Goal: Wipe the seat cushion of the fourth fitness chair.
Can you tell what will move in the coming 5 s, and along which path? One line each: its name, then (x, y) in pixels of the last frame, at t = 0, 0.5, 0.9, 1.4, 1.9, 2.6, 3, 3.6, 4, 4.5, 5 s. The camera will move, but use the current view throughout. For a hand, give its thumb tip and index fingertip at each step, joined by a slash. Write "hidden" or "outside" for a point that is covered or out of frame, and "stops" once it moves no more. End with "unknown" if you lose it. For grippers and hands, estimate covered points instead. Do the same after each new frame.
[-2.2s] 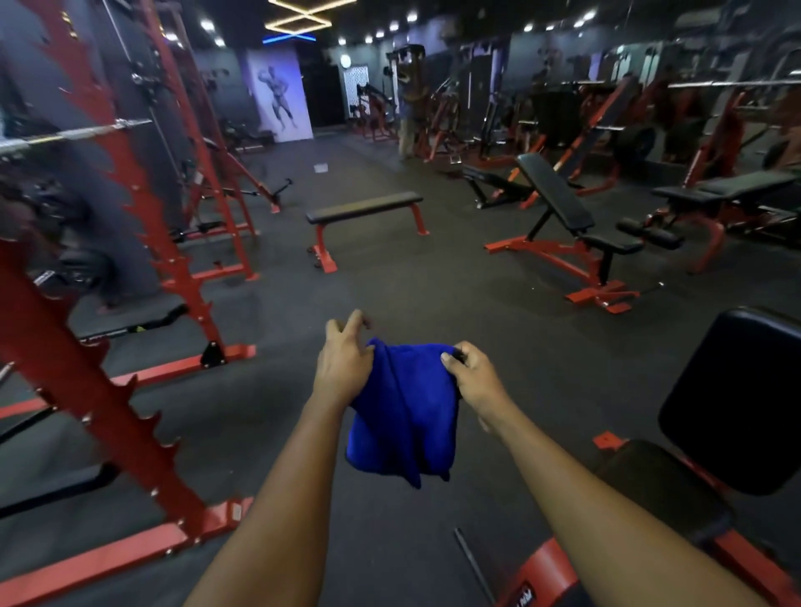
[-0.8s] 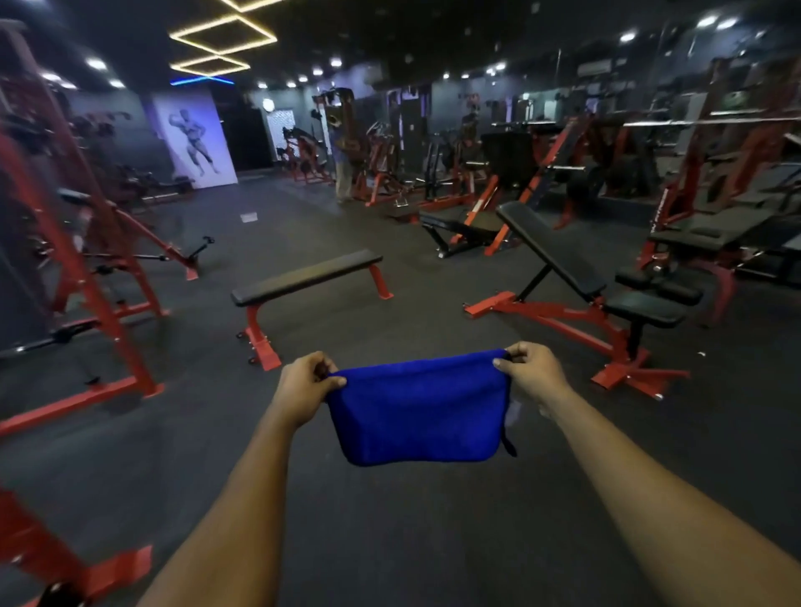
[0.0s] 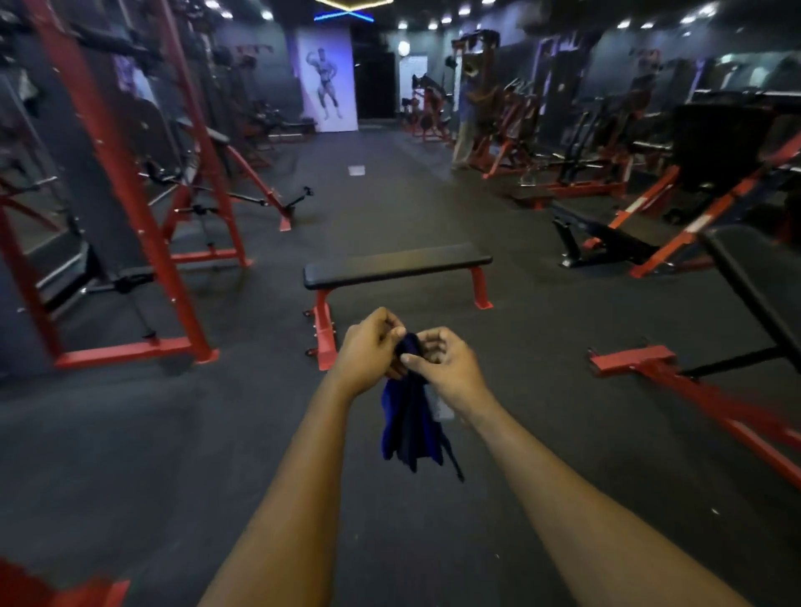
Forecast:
blue cleaning cloth: (411, 413) (335, 286) (320, 246) (308, 252) (310, 268) (311, 276) (324, 270) (338, 267) (351, 273) (312, 272) (313, 275)
left hand: (397, 327)/(397, 334) (306, 283)/(307, 275) (299, 246)/(296, 242) (292, 255)/(294, 247) (295, 258)/(297, 260) (292, 266)/(298, 269) (299, 259)/(304, 263) (300, 261)/(303, 267) (300, 261)/(303, 266) (286, 254)/(295, 261) (294, 250)/(301, 257)
right hand: (402, 360)/(415, 346) (341, 262)/(332, 251) (334, 241)/(330, 237) (322, 254)/(319, 249) (304, 264)/(308, 258) (303, 270)/(302, 263) (317, 262)/(319, 256) (331, 258)/(332, 255) (348, 263)/(350, 258) (302, 264)/(301, 259) (305, 266)/(303, 262)

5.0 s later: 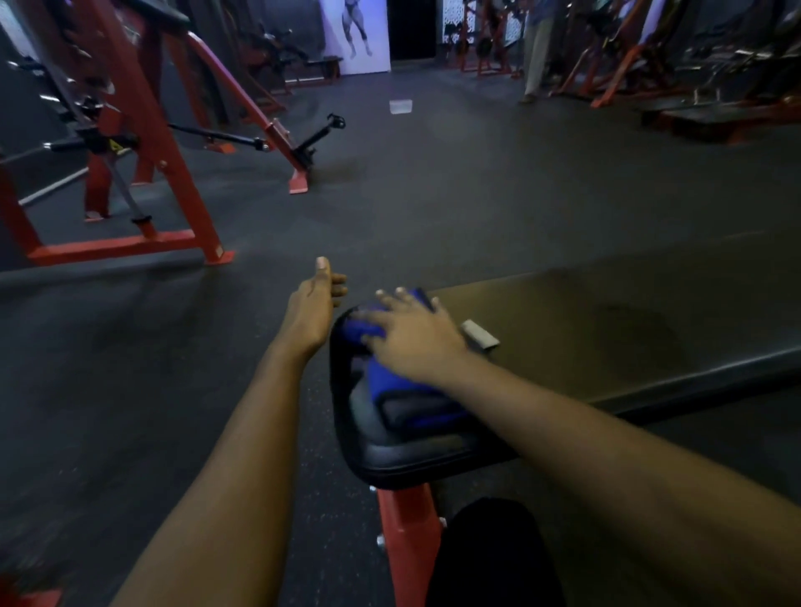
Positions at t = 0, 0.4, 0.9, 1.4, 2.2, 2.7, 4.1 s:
blue cleaning cloth: (407, 373) (561, 330) (551, 361) (686, 373) (775, 332) (744, 306) (743, 294)
left hand: (319, 257)/(349, 283) (448, 261)/(430, 279) (439, 258)/(420, 277) (453, 260)/(432, 277) (563, 245)/(529, 262) (552, 243)/(513, 257) (641, 229)/(602, 249)
right hand: (371, 335)/(360, 308) (523, 291)/(515, 268) (529, 320)/(518, 290) (678, 330)/(674, 295) (765, 294)/(733, 263) (717, 275)/(688, 244) (729, 266)/(694, 242)

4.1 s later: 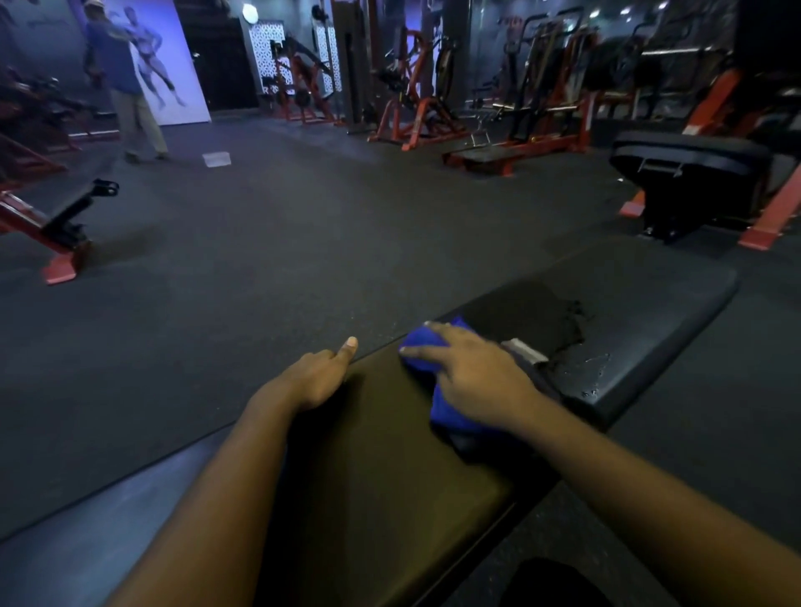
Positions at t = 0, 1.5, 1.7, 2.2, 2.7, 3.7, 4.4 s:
blue cleaning cloth: (461, 394) (602, 371) (571, 396) (657, 297) (590, 323) (615, 252) (647, 255)
left hand: (353, 336)/(335, 355) (397, 333)/(368, 347) (437, 310)/(408, 326) (490, 276)/(459, 296) (486, 274)/(459, 299) (521, 252)/(495, 281) (547, 247)/(524, 270)
right hand: (442, 365)/(408, 341) (598, 348)/(580, 320) (549, 372)/(530, 345) (651, 281)/(638, 261) (570, 298)/(549, 277) (605, 238)/(592, 232) (640, 234)/(631, 226)

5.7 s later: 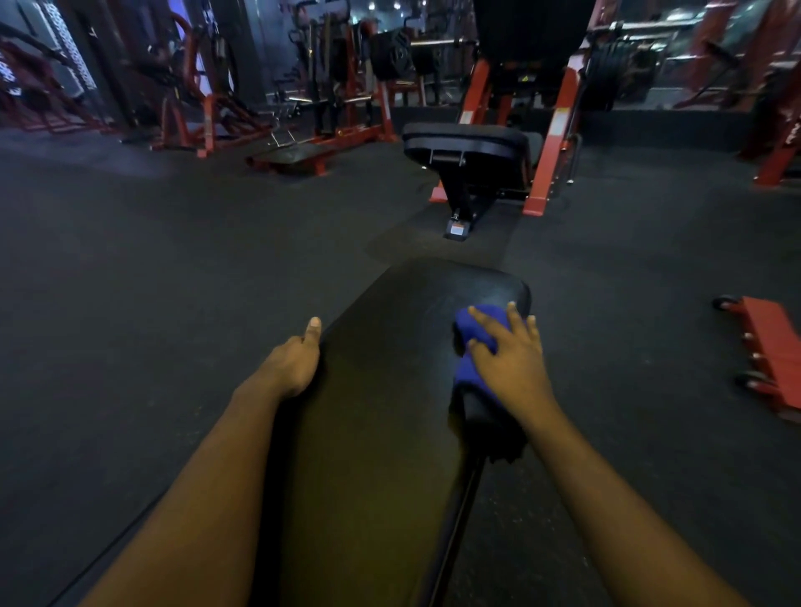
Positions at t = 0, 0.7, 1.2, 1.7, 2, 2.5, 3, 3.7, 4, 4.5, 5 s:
blue cleaning cloth: (483, 369) (504, 326) (428, 261) (364, 326) (290, 404) outside outside hidden hidden hidden hidden
left hand: (317, 316)/(302, 339) (320, 315)/(304, 337) (320, 317)/(309, 339) (270, 347)/(256, 378) (110, 469)/(106, 495) outside unknown
right hand: (469, 339)/(471, 306) (507, 289)/(517, 274) (413, 252)/(406, 259) (318, 328)/(311, 330) (226, 414)/(227, 405) outside outside unknown

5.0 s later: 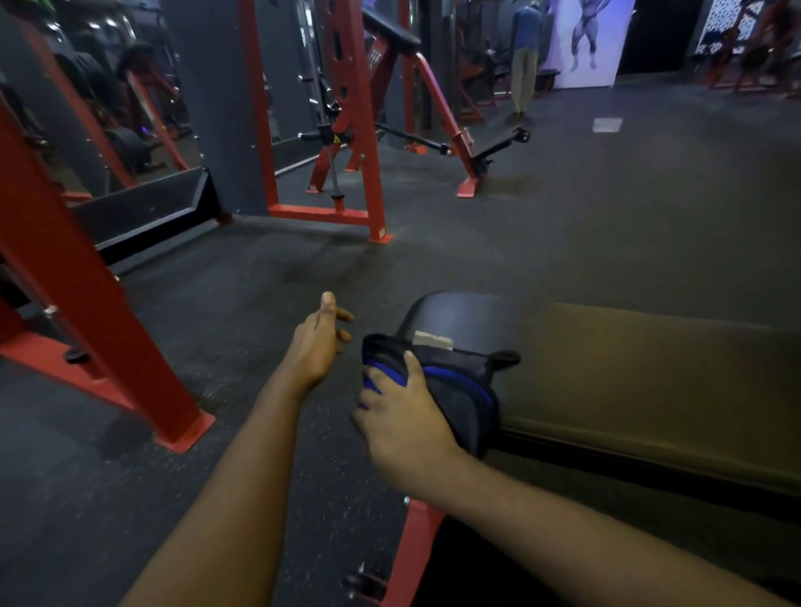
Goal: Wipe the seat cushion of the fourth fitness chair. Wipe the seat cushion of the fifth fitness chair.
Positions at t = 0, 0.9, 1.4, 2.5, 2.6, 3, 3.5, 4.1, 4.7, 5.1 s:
blue cleaning cloth: (432, 390) (550, 408) (752, 474) outside outside outside outside hidden hidden hidden
left hand: (325, 290)/(354, 320) (455, 281)/(435, 288) (633, 306)/(606, 307) outside outside outside outside unknown
right hand: (369, 431)/(364, 407) (512, 423)/(529, 382) (681, 438)/(729, 415) outside outside outside unknown

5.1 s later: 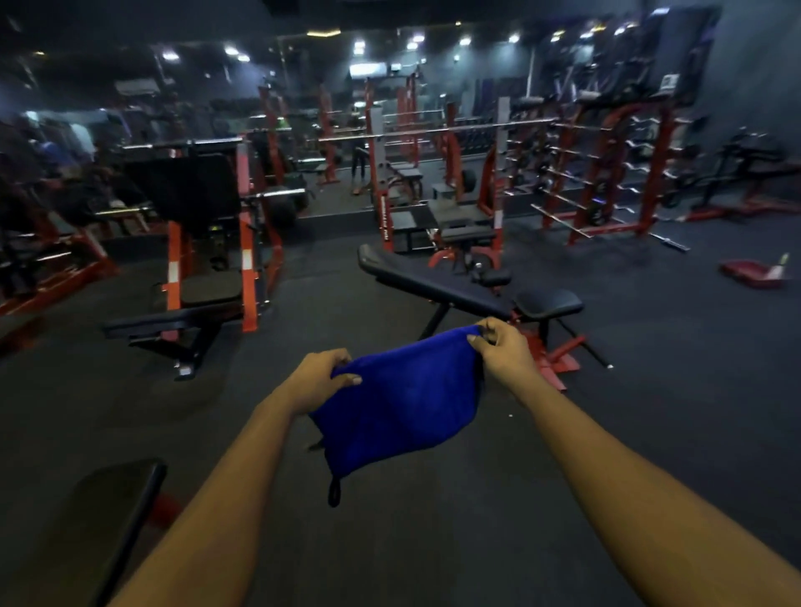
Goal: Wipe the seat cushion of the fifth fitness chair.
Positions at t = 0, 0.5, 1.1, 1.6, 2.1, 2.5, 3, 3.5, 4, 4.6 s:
blue cleaning cloth: (400, 403) (495, 317) (567, 273) (596, 260) (582, 274) (573, 298) (567, 294) (564, 296) (548, 299) (543, 310)
left hand: (359, 379)/(353, 375) (455, 295)/(450, 293) (557, 240)/(547, 237) (575, 237)/(580, 238) (550, 270)/(552, 269) (535, 302)/(525, 303) (530, 305)/(525, 306) (530, 305)/(525, 306) (529, 304)/(526, 306) (518, 315)/(513, 306)
right hand: (470, 338)/(469, 336) (563, 296)/(563, 291) (589, 248)/(595, 246) (601, 256)/(599, 250) (589, 273)/(586, 267) (564, 294)/(567, 287) (553, 297)/(548, 292) (552, 297)/(546, 289) (539, 298)/(532, 292) (536, 312)/(526, 307)

